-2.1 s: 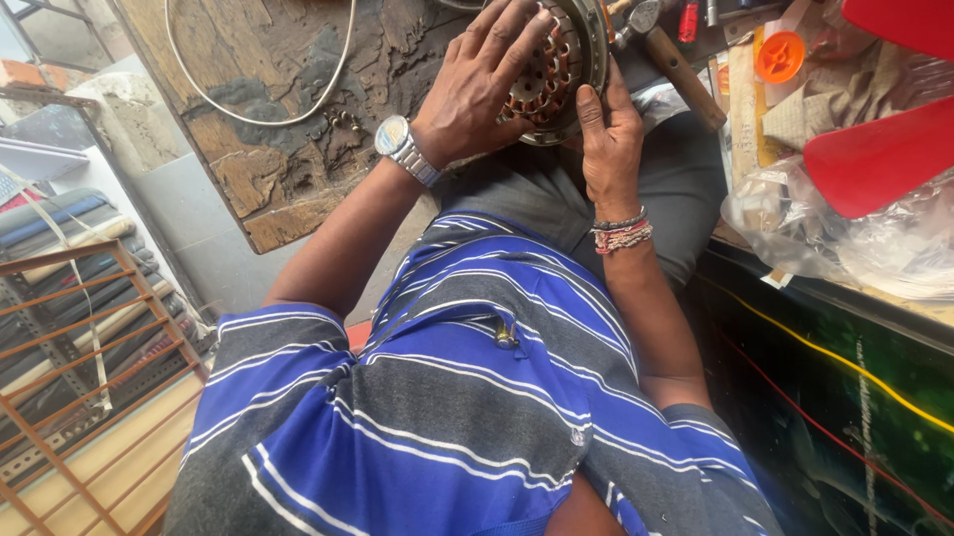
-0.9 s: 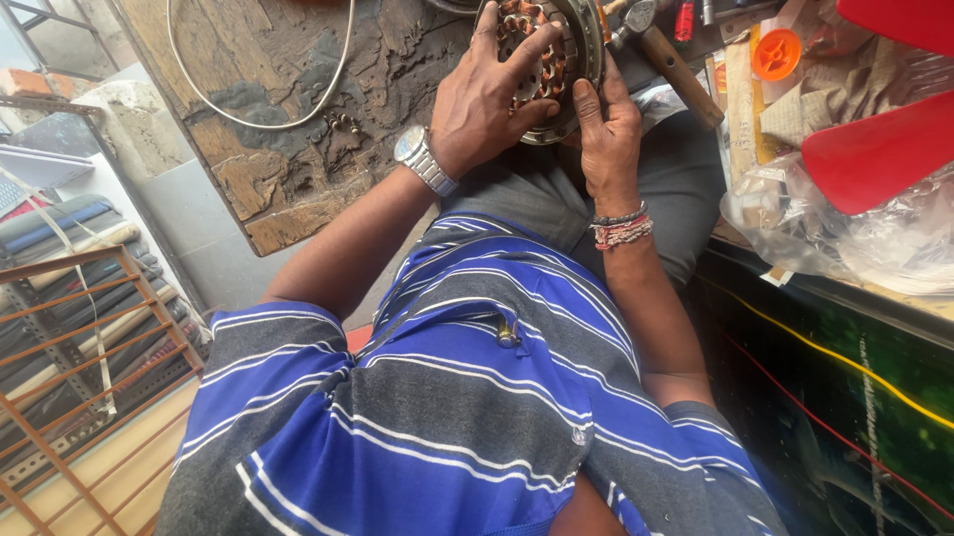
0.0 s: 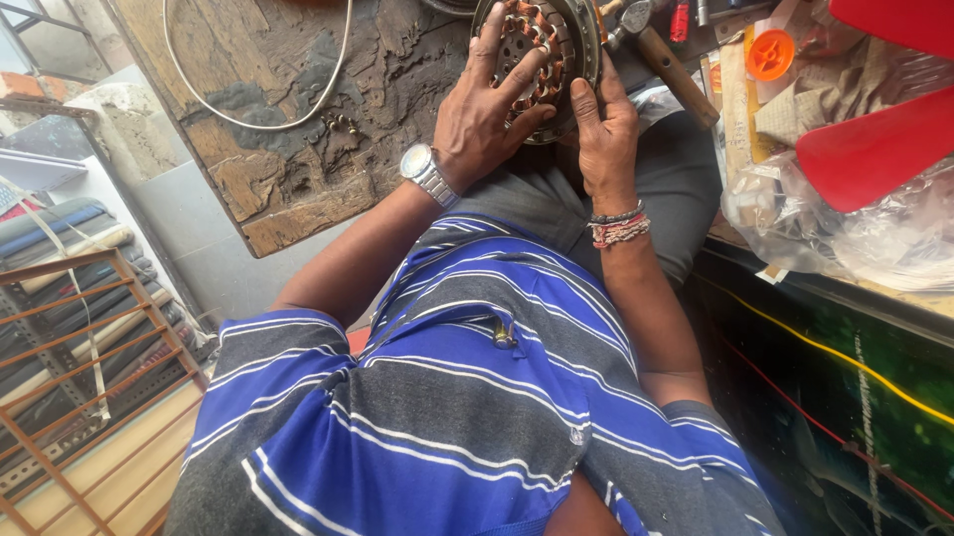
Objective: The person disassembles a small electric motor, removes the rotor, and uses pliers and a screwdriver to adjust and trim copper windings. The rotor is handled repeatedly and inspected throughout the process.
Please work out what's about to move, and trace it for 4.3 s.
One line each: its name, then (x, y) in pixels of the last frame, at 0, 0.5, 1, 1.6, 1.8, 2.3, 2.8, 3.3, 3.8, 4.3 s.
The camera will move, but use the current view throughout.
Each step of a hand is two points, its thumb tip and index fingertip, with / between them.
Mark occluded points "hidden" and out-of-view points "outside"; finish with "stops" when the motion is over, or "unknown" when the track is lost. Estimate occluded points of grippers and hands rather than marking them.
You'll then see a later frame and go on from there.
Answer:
round fan motor with copper windings: (538, 63) (538, 64) (538, 64) (539, 64) (540, 64) (539, 64) (540, 64) (539, 65) (530, 68) (499, 69)
left hand: (549, 115)/(540, 45) (549, 113)/(545, 45) (549, 115)/(511, 44) (550, 117)/(530, 23) (551, 116)/(538, 27) (552, 117)/(520, 52) (516, 88)/(505, 49) (417, 39)/(407, 31) (460, 70)/(427, 20) (507, 138)/(470, 27)
right hand: (577, 84)/(588, 42) (575, 84)/(588, 42) (575, 85)/(589, 42) (577, 88)/(591, 44) (579, 87)/(592, 44) (579, 87)/(592, 44) (580, 86)/(594, 44) (580, 86)/(595, 44) (566, 85)/(587, 41) (503, 123)/(522, 62)

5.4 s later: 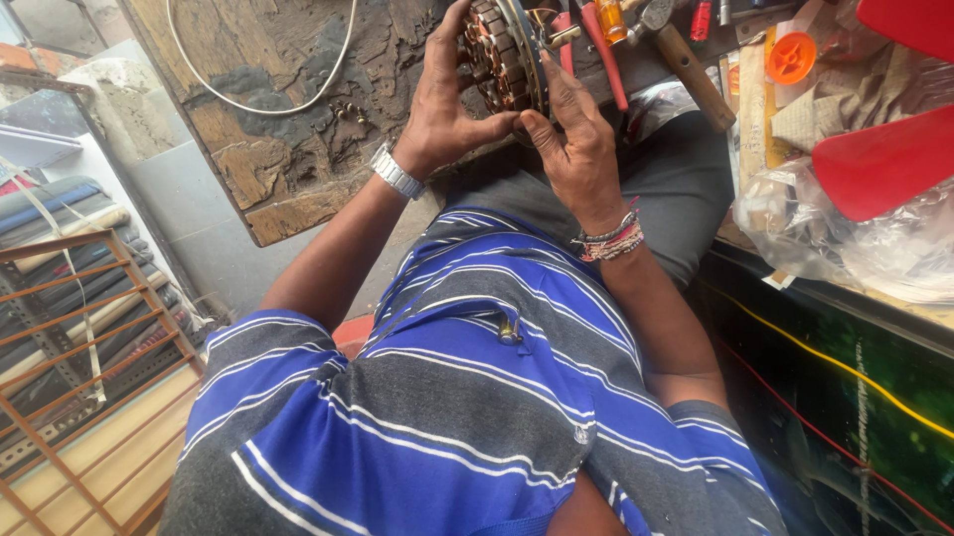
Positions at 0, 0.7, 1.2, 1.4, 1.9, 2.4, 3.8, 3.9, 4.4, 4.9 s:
round fan motor with copper windings: (508, 55) (488, 56) (491, 54) (494, 54) (490, 53) (496, 56) (499, 57) (498, 56) stops
left hand: (522, 125)/(457, 6) (470, 67)/(448, 15) (501, 110)/outside (474, 59)/(456, 23) (507, 125)/(435, 16) (449, 42)/(470, 40) (510, 120)/(452, 16) (507, 121)/(450, 16) (513, 116)/outside (477, 55)/(456, 33)
right hand: (521, 120)/(542, 55) (509, 129)/(520, 68) (516, 125)/(525, 66) (518, 123)/(531, 60) (516, 126)/(527, 66) (522, 126)/(535, 63) stops

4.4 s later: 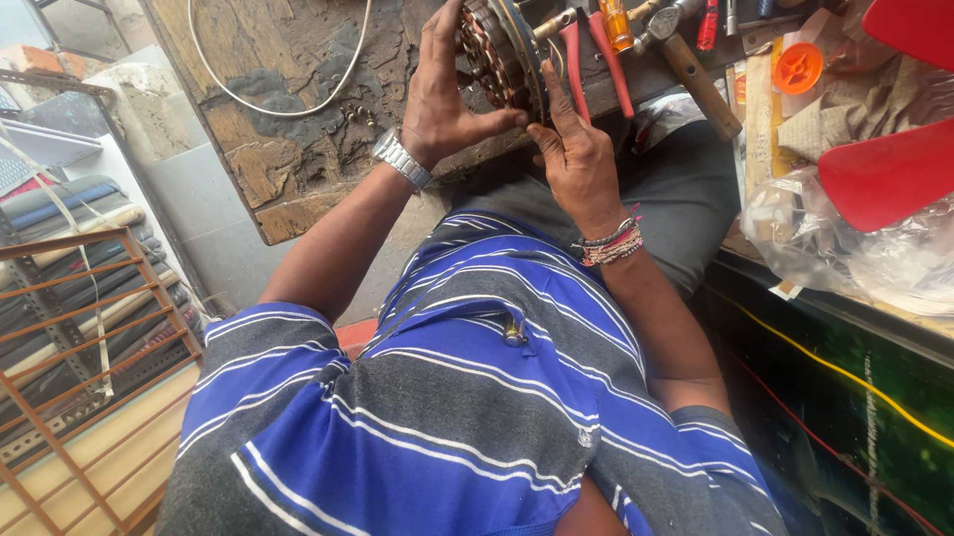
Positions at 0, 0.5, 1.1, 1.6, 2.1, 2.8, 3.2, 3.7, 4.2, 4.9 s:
round fan motor with copper windings: (502, 58) (500, 59) (497, 57) (513, 58) (508, 62) (512, 59) (521, 55) stops
left hand: (519, 119)/outside (485, 59)/(465, 37) (490, 99)/(434, 17) (502, 93)/(486, 30) (496, 84)/(495, 25) (497, 80)/(491, 26) (511, 107)/(495, 51) (510, 117)/(492, 49) (520, 88)/(532, 10) (531, 107)/(477, 93)
right hand: (529, 128)/(549, 63) (526, 129)/(543, 65) (534, 128)/(543, 67) (562, 113)/(572, 58) (559, 119)/(563, 61) (553, 120)/(561, 60) (550, 114)/(573, 59) stops

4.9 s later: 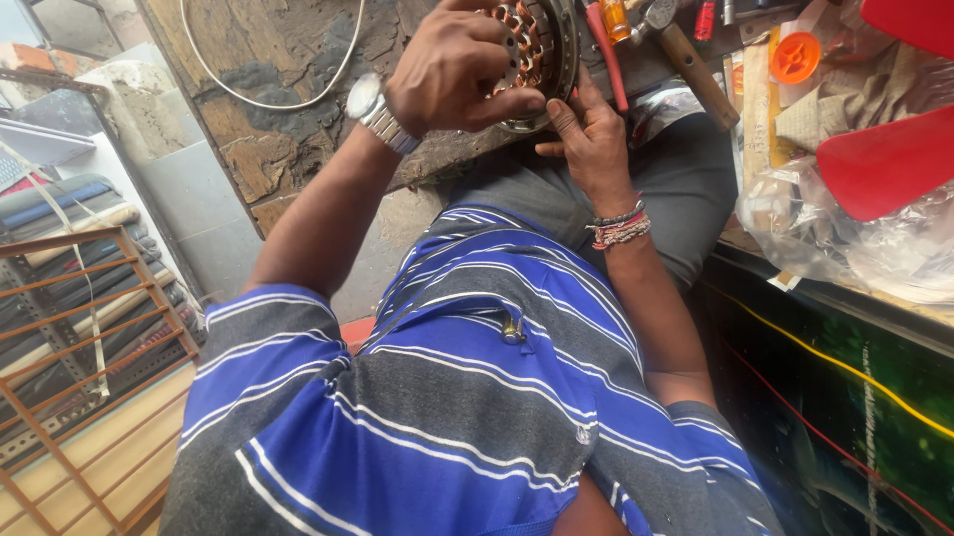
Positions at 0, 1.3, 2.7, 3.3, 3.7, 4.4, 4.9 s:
round fan motor with copper windings: (519, 57) (525, 59) (525, 56) (511, 54) (516, 64) (540, 47) (537, 48)
left hand: (527, 103)/(473, 89) (542, 118)/(506, 68) (537, 105)/(506, 69) (444, 51)/(427, 25) (439, 40)/(452, 40) (460, 24)/(469, 5) (455, 25)/(467, 7)
right hand: (550, 103)/(571, 52) (549, 105)/(571, 53) (545, 106)/(567, 54) (543, 101)/(572, 50) (559, 96)/(571, 50) (613, 67)/(584, 53) (612, 69)/(586, 46)

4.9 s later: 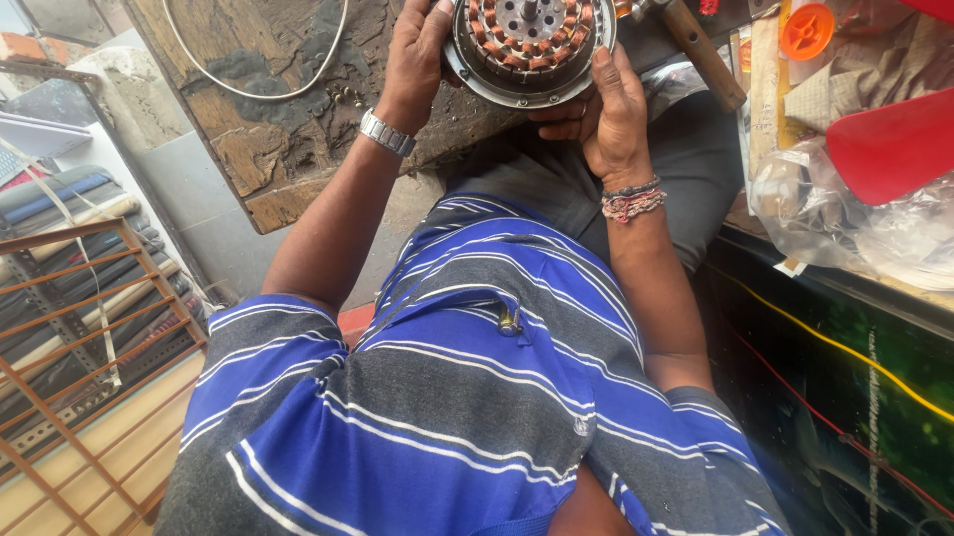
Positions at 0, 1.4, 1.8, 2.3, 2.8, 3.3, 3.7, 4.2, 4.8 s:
round fan motor with copper windings: (529, 31) (520, 56) (514, 38) (470, 50) (479, 53) stops
left hand: (443, 8)/outside (438, 28)/(444, 1) outside outside outside outside (450, 6)/outside outside outside
right hand: (607, 53)/(581, 28) (581, 83)/(568, 49) (540, 100)/(564, 35) (542, 83)/(551, 52) (515, 57)/(515, 34) (514, 53)/(504, 18) (519, 49)/(517, 42) (509, 77)/(506, 62) (594, 39)/(600, 32)

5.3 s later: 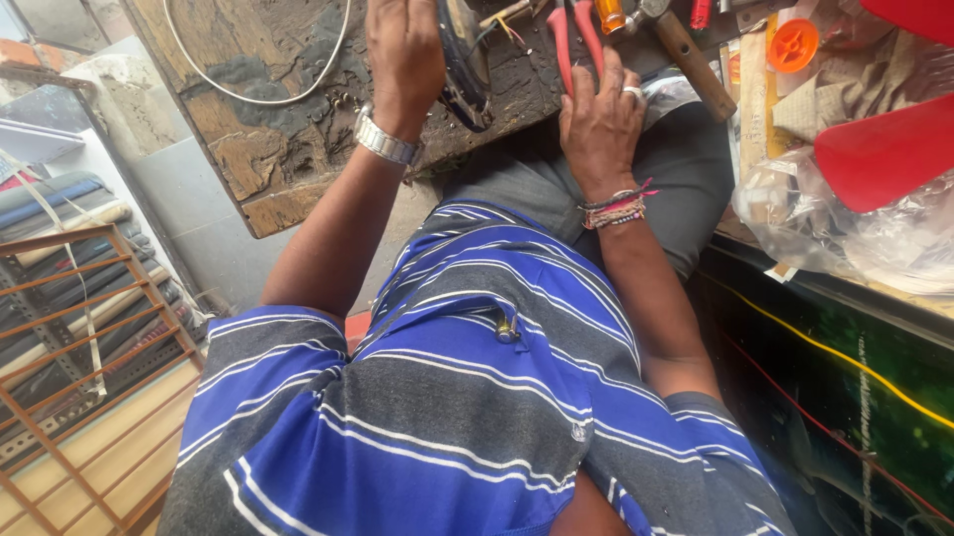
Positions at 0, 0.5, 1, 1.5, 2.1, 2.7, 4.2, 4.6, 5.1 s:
red-handled pliers: (574, 31) (565, 83) (565, 87) (553, 122) (517, 110) (513, 96) (559, 37) (548, 38) (548, 38)
wooden-handled hammer: (678, 48) (678, 48) (678, 48) (678, 48) (678, 48) (678, 48) (678, 48) (670, 36) (658, 56)
left hand: outside (414, 7)/(419, 3) outside/(419, 1) (416, 2)/outside outside outside outside outside outside
right hand: (562, 101)/(578, 66) (582, 161)/(575, 126) (552, 139)/(577, 118) (553, 171)/(563, 154) (552, 159)/(539, 137) (552, 101)/(524, 130) (559, 96)/(583, 59) (667, 87)/(697, 43) (641, 90)/(637, 92)

